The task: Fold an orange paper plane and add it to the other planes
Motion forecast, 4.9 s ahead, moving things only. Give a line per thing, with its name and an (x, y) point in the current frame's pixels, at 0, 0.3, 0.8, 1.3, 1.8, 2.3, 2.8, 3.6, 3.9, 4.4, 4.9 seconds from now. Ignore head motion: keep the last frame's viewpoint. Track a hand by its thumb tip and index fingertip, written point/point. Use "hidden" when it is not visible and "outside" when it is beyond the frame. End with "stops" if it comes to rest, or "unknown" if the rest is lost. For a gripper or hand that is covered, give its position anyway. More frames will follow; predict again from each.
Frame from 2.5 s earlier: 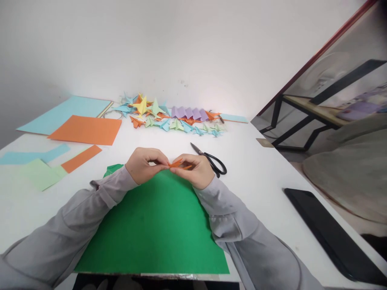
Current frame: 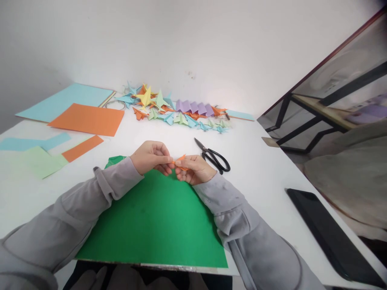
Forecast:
small orange folded paper plane: (178, 162) (178, 162) (180, 160) (180, 157) (180, 160) (180, 159) (181, 159) (182, 159) (182, 159) (182, 157) (177, 154)
left hand: (179, 162)/(169, 157) (180, 160)/(169, 155) (182, 161)/(170, 159) (173, 161)/(169, 152) (170, 160)/(169, 161) (174, 155)/(170, 153) (171, 160)/(171, 161) (175, 160)/(174, 148) (178, 156)/(171, 153) (178, 154)/(174, 152) (177, 147)/(174, 150)
right hand: (172, 164)/(173, 166) (172, 164)/(175, 165) (172, 161)/(175, 164) (174, 157)/(175, 157) (171, 160)/(171, 161) (172, 160)/(173, 160) (172, 159)/(172, 161) (171, 161)/(173, 162) (172, 160)/(175, 160) (176, 157)/(174, 157) (176, 158)/(172, 153)

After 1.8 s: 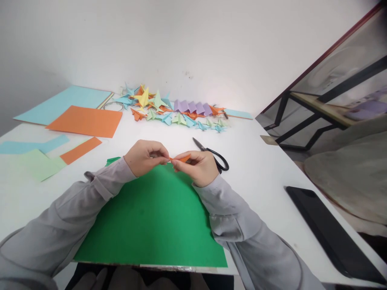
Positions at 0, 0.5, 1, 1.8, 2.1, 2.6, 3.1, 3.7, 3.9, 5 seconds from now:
small orange folded paper plane: (180, 160) (179, 160) (181, 159) (181, 160) (181, 159) (181, 158) (176, 154) (172, 158) (167, 161) (169, 167)
left hand: (169, 160)/(169, 161) (173, 156)/(170, 154) (171, 161)/(170, 161) (174, 161)/(173, 148) (177, 157)/(170, 154) (177, 155)/(174, 152) (177, 148)/(173, 150) (176, 147)/(174, 147) (177, 150)/(175, 154) (181, 158)/(176, 163)
right hand: (170, 161)/(170, 162) (172, 160)/(173, 161) (172, 160)/(171, 162) (171, 162)/(173, 163) (172, 161)/(175, 161) (175, 158)/(174, 158) (175, 158)/(171, 154) (179, 152)/(172, 152) (180, 150)/(177, 150) (181, 154)/(179, 159)

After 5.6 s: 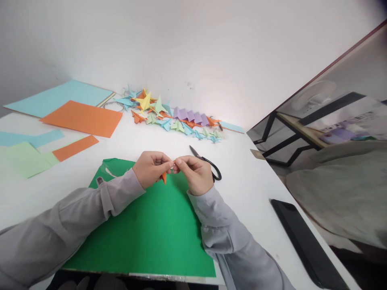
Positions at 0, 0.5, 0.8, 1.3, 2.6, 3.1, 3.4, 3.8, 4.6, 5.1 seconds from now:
small orange folded paper plane: (165, 172) (165, 173) (165, 174) (166, 172) (172, 164) (170, 168) (172, 169) (172, 162) stops
left hand: (174, 164)/(172, 169) (174, 165)/(171, 171) (175, 166)/(173, 171) (175, 166)/(172, 170) (173, 157)/(168, 159) (163, 150)/(163, 161) (171, 152)/(166, 161) (168, 150)/(164, 159) (164, 152)/(166, 164) (174, 158)/(168, 164)
right hand: (175, 159)/(173, 166) (173, 160)/(174, 166) (176, 159)/(174, 167) (179, 156)/(175, 166) (168, 163)/(172, 165) (168, 164)/(169, 168) (170, 163)/(170, 167) (171, 163)/(172, 162) (169, 165)/(169, 164) (173, 162)/(172, 163)

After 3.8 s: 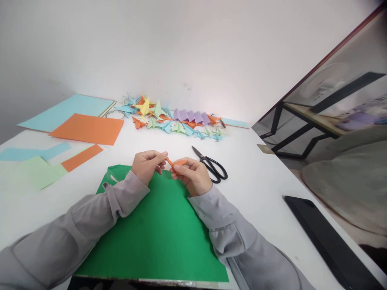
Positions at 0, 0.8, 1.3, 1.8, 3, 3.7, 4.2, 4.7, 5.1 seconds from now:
small orange folded paper plane: (174, 165) (171, 167) (174, 167) (172, 164) (174, 166) (176, 164) (178, 166) (176, 172) (174, 174)
left hand: (169, 153)/(166, 162) (165, 155)/(169, 168) (176, 161)/(171, 167) (176, 156)/(170, 170) (179, 163)/(171, 175) (181, 163)/(175, 176) (178, 162)/(178, 169) (181, 167)/(177, 170) (179, 165)/(173, 174)
right hand: (173, 166)/(174, 165) (171, 169)/(171, 167) (175, 165)/(175, 165) (172, 164)/(173, 173) (172, 163)/(177, 179) (176, 160)/(182, 187) (174, 162)/(185, 184) (171, 171)/(186, 190) (168, 175)/(187, 194)

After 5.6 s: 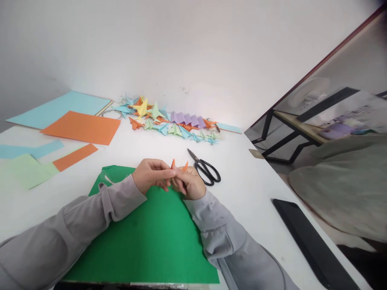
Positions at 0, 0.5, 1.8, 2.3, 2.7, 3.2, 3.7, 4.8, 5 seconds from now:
small orange folded paper plane: (175, 170) (172, 171) (169, 171) (171, 162) (167, 161) stops
left hand: (180, 170)/(172, 175) (178, 179)/(171, 178) (175, 177)/(164, 178) (172, 163)/(169, 163) (176, 162)/(174, 164) (173, 160)/(170, 158) (173, 161)/(171, 158) (173, 163)/(171, 163) (173, 163)/(172, 163)
right hand: (173, 165)/(183, 191) (170, 165)/(181, 189) (167, 173)/(170, 179) (174, 164)/(174, 171) (173, 165)/(172, 169) (181, 161)/(179, 154) (182, 161)/(181, 156) (174, 166)/(178, 159) (174, 168)/(174, 161)

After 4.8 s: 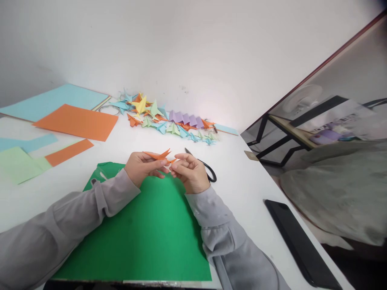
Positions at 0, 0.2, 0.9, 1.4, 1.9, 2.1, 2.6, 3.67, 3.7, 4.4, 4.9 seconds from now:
left hand: (170, 161)/(168, 161) (170, 162)/(169, 161) (171, 164)/(170, 163) (170, 163)/(170, 163) (169, 162)/(169, 161) (170, 165)/(170, 164) (163, 149)/(169, 156) (168, 164)/(165, 161) (168, 164)/(165, 161) (169, 162)/(167, 159) (166, 158)/(163, 156)
right hand: (171, 165)/(175, 158) (171, 166)/(171, 160) (170, 165)/(170, 166) (172, 164)/(171, 165) (173, 162)/(170, 164) (171, 164)/(171, 166) (172, 162)/(170, 162) (170, 164)/(173, 168) (170, 164)/(173, 168) (169, 160)/(175, 169) (166, 163)/(165, 170)

